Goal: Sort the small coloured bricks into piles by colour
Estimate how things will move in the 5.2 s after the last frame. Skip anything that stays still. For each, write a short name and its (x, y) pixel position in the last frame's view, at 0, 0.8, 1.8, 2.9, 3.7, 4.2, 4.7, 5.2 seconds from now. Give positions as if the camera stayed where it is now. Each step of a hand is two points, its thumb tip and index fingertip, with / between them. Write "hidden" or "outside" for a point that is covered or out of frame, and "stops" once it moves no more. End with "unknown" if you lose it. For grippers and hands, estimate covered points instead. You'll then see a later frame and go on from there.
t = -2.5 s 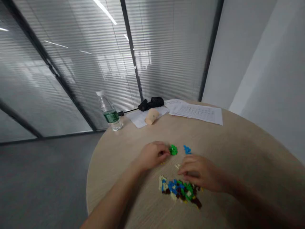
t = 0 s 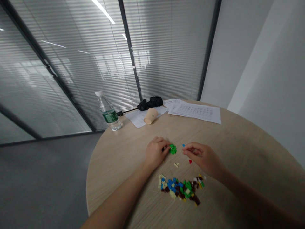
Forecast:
small green brick: hidden hidden (184, 181) (181, 158) hidden hidden hidden hidden
left hand: (170, 147)/(171, 146) (170, 148)/(172, 147) (170, 148)/(171, 150) (182, 161)/(178, 160) (168, 146)/(168, 147) (168, 146)/(169, 147) (168, 147)/(168, 150) (171, 151)/(171, 154)
right hand: (184, 152)/(182, 153) (185, 152)/(183, 154) (184, 179)/(185, 183) (183, 160)/(182, 161) (186, 151)/(184, 153) (186, 152)/(183, 154) (190, 184)/(187, 186) (190, 186)/(189, 189)

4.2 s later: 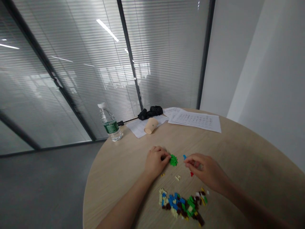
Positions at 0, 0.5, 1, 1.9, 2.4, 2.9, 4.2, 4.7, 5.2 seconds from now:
small green brick: hidden hidden hidden (191, 205) (185, 181) (182, 166) hidden hidden hidden
small green brick: hidden hidden hidden hidden hidden hidden hidden (192, 201) (186, 173)
left hand: (170, 157)/(170, 158) (169, 158)/(170, 161) (172, 162)/(172, 166) (173, 164)/(173, 166) (182, 168)/(181, 165) (183, 169)/(186, 164) (168, 158)/(170, 155) (170, 160)/(173, 157) (187, 176)/(183, 167)
right hand: (188, 163)/(185, 166) (194, 200)/(190, 202) (193, 202)/(192, 205) (194, 213)/(192, 205) (187, 181)/(187, 180) (183, 168)/(185, 165) (199, 188)/(196, 189) (198, 202)/(193, 204) (188, 176)/(187, 176)

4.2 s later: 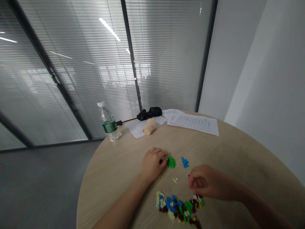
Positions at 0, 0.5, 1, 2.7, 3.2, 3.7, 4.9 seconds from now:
small green brick: hidden (189, 203) (184, 176) hidden hidden hidden hidden
small blue brick: hidden hidden hidden hidden hidden (179, 202) (181, 171)
left hand: (166, 160)/(169, 157) (169, 162)/(171, 159) (185, 178)/(181, 169) (170, 158)/(169, 158) (166, 156)/(167, 156) (167, 159)/(169, 159) (179, 172)/(179, 172)
right hand: (197, 191)/(193, 192) (195, 205)/(190, 207) (186, 178)/(185, 178) unknown

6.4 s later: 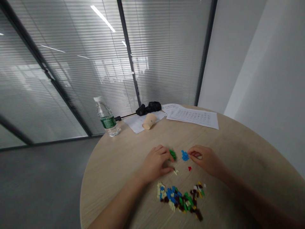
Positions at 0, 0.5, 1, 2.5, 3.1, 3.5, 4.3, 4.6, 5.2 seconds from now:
left hand: (173, 172)/(173, 164) (174, 172)/(173, 163) (165, 157)/(164, 158) (167, 160)/(168, 161) (169, 161)/(169, 152) (169, 160)/(169, 152) (163, 158)/(166, 157) (165, 158)/(167, 156) (166, 158)/(167, 157)
right hand: (190, 155)/(187, 156) (180, 171)/(180, 175) (176, 174)/(174, 175) (186, 161)/(185, 163) (190, 157)/(188, 160) (191, 156)/(188, 156) (180, 183)/(178, 186) (179, 188)/(177, 192) (181, 189)/(181, 193)

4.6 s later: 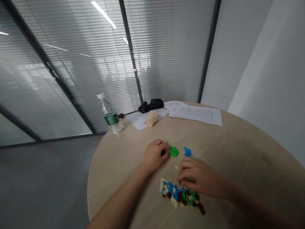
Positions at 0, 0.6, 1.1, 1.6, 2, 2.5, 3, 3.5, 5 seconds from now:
small dark brown brick: (180, 184) (180, 184) (180, 184) (179, 186) (181, 161) (180, 161) (162, 151) hidden hidden
left hand: (167, 154)/(169, 152) (168, 154)/(170, 153) (168, 155)/(170, 153) (169, 154)/(171, 153) (180, 159)/(180, 164) (178, 161)/(177, 163) (160, 151)/(161, 152) (170, 157)/(170, 156) (175, 154)/(174, 154)
right hand: (182, 183)/(179, 187) (183, 184)/(183, 188) (184, 183)/(180, 186) (181, 184)/(179, 188) (184, 162)/(182, 165) (184, 161)/(183, 163) (184, 163)/(183, 167) (182, 182)/(182, 187) (185, 156)/(187, 159)

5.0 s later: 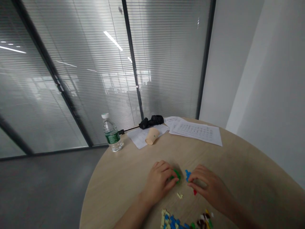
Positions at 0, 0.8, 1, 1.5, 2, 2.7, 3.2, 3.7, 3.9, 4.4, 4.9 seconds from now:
small blue brick: hidden hidden hidden hidden hidden (186, 223) (187, 222) (195, 175) (193, 177) hidden hidden
small blue brick: hidden hidden hidden hidden hidden (175, 219) (176, 218) (177, 206) (176, 203) (182, 197) (187, 188)
left hand: (178, 179)/(177, 178) (179, 181)/(179, 182) (172, 175)/(172, 176) (173, 175)/(173, 176) (174, 178)/(174, 179) (172, 220)/(177, 219) (172, 218)/(176, 219) (173, 210)/(176, 211) (173, 206)/(176, 207) (181, 199)/(181, 201) (185, 188)/(181, 193)
right hand: (189, 181)/(191, 185) (188, 181)/(187, 182) (191, 178)/(190, 178) (190, 180)/(188, 183) (189, 212)/(189, 216) (191, 225)/(186, 228) (189, 226)/(187, 227) (196, 175)/(196, 177) (194, 176)/(195, 179) (193, 175)/(193, 178) (185, 188)/(185, 191)

